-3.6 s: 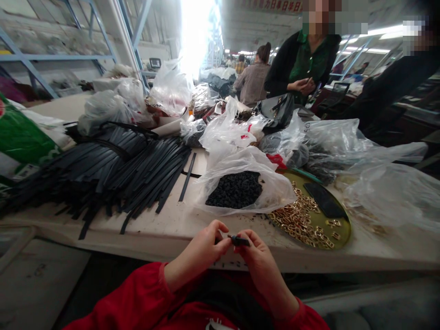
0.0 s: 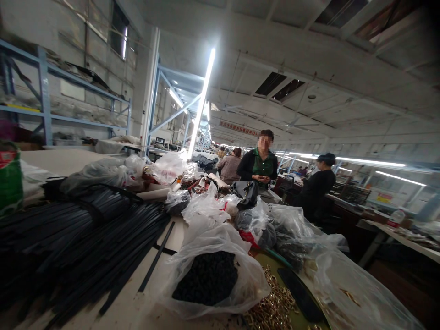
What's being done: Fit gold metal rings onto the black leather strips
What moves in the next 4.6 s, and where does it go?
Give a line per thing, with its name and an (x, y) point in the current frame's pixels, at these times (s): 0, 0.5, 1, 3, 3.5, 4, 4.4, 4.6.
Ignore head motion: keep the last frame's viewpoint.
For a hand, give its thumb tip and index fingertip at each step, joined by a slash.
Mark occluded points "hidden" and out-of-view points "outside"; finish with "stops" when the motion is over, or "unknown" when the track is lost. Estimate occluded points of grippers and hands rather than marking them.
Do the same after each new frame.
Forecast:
black leather strip: hidden hidden outside hidden hidden hidden outside (182, 326)

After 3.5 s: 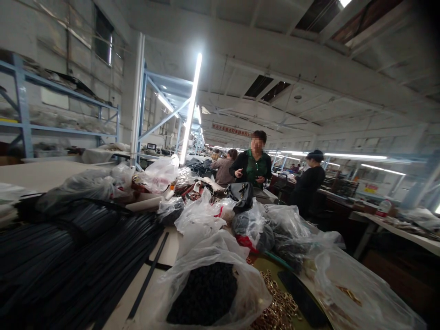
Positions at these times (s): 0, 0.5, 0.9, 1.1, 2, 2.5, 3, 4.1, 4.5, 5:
black leather strip: (149, 273) (149, 273) (149, 273) (154, 269) outside outside outside outside outside outside
small black leather loop: hidden hidden hidden hidden hidden hidden hidden (229, 301) (217, 327) outside

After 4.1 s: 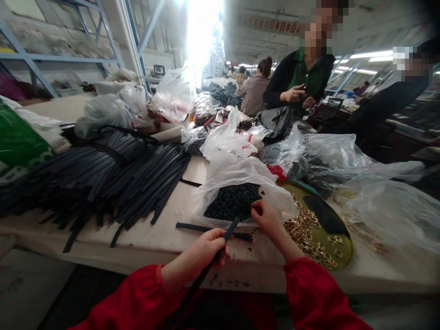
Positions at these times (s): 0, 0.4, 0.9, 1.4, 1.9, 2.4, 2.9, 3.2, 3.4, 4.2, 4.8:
black leather strip: (210, 265) (233, 232) (216, 226) (193, 233) (195, 269) (221, 263) (227, 270) (234, 267) (240, 258) (245, 236) (231, 232)
gold metal ring: hidden hidden hidden hidden hidden hidden hidden hidden hidden (272, 237) (250, 240)
small black leather loop: (252, 209) (244, 224) (235, 241) (225, 259) (216, 276) (230, 258) (241, 264) (236, 266) hidden hidden hidden
left hand: (227, 241)/(233, 237) (233, 235)/(235, 242) (217, 232)/(221, 234) (193, 237)/(196, 236) (195, 276)/(201, 277) (220, 267)/(220, 277) (232, 274)/(227, 288) (238, 274)/(237, 285) (242, 261)/(244, 262) (256, 241)/(252, 246) (242, 237)/(240, 240)
right hand: (252, 210)/(251, 207) (242, 228)/(243, 222) (242, 228)/(239, 228) (222, 285)/(216, 279) (213, 282)/(218, 281) (232, 260)/(233, 253) (242, 267)/(243, 262) (236, 272)/(237, 268) (256, 256)/(253, 250) (274, 238)/(268, 238) (247, 249)/(244, 224)

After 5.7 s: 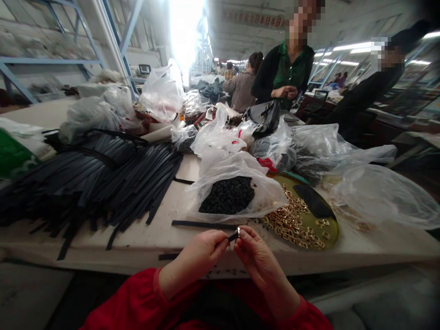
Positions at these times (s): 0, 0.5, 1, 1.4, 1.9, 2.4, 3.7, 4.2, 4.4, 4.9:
black leather strip: (227, 240) (225, 248) (223, 246) (211, 268) (231, 255) (231, 253) (207, 243) (202, 248) (198, 254) (221, 233)
gold metal ring: (239, 233) (237, 241) (240, 237) (235, 246) (236, 253) (233, 253) hidden hidden hidden hidden
small black leather loop: hidden hidden hidden hidden hidden hidden hidden (246, 195) (243, 204) (236, 226)
left hand: (227, 241)/(226, 253) (225, 249)/(223, 259) (232, 246)/(233, 254) (236, 246)/(229, 250) (232, 257)/(230, 260) (235, 255)/(231, 258) (226, 225)/(226, 230) (224, 227)/(222, 232) (228, 219)/(225, 225) (228, 230)/(227, 235)
right hand: (240, 233)/(241, 229) (239, 241)/(239, 233) (242, 238)/(241, 233) (242, 243)/(235, 244) (243, 247)/(238, 254) (239, 248)/(238, 253) (242, 200)/(240, 196) (244, 197)/(244, 196) (246, 205)/(247, 202) (239, 225)/(240, 224)

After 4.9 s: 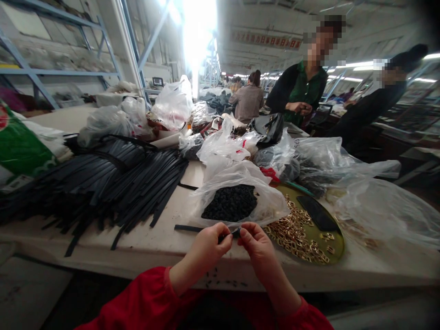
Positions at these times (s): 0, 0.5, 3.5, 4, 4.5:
black leather strip: (223, 238) (223, 240) hidden hidden (226, 293)
small black leather loop: (239, 232) (233, 239) hidden hidden hidden
right hand: (242, 231)/(242, 231) (235, 241)/(232, 232) unknown

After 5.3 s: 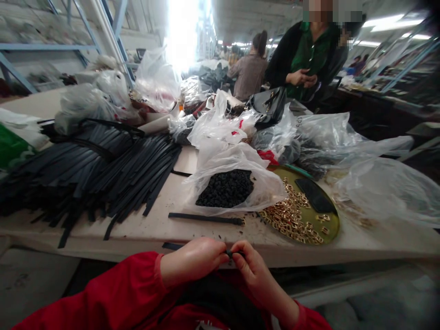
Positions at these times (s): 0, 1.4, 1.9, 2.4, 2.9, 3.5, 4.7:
black leather strip: (225, 253) (213, 221) (188, 220) stops
black leather strip: hidden hidden hidden (155, 180) (203, 249) (201, 239) (222, 223)
small black leather loop: hidden hidden hidden hidden hidden (236, 190) (246, 209)
left hand: (227, 255)/(222, 262) (215, 216)/(213, 215) (166, 184)/(168, 187) (158, 175)/(161, 170) (215, 238)/(224, 234) (216, 220)/(221, 214) (222, 229)/(230, 233)
right hand: (237, 253)/(234, 255) (240, 215)/(237, 217) unknown

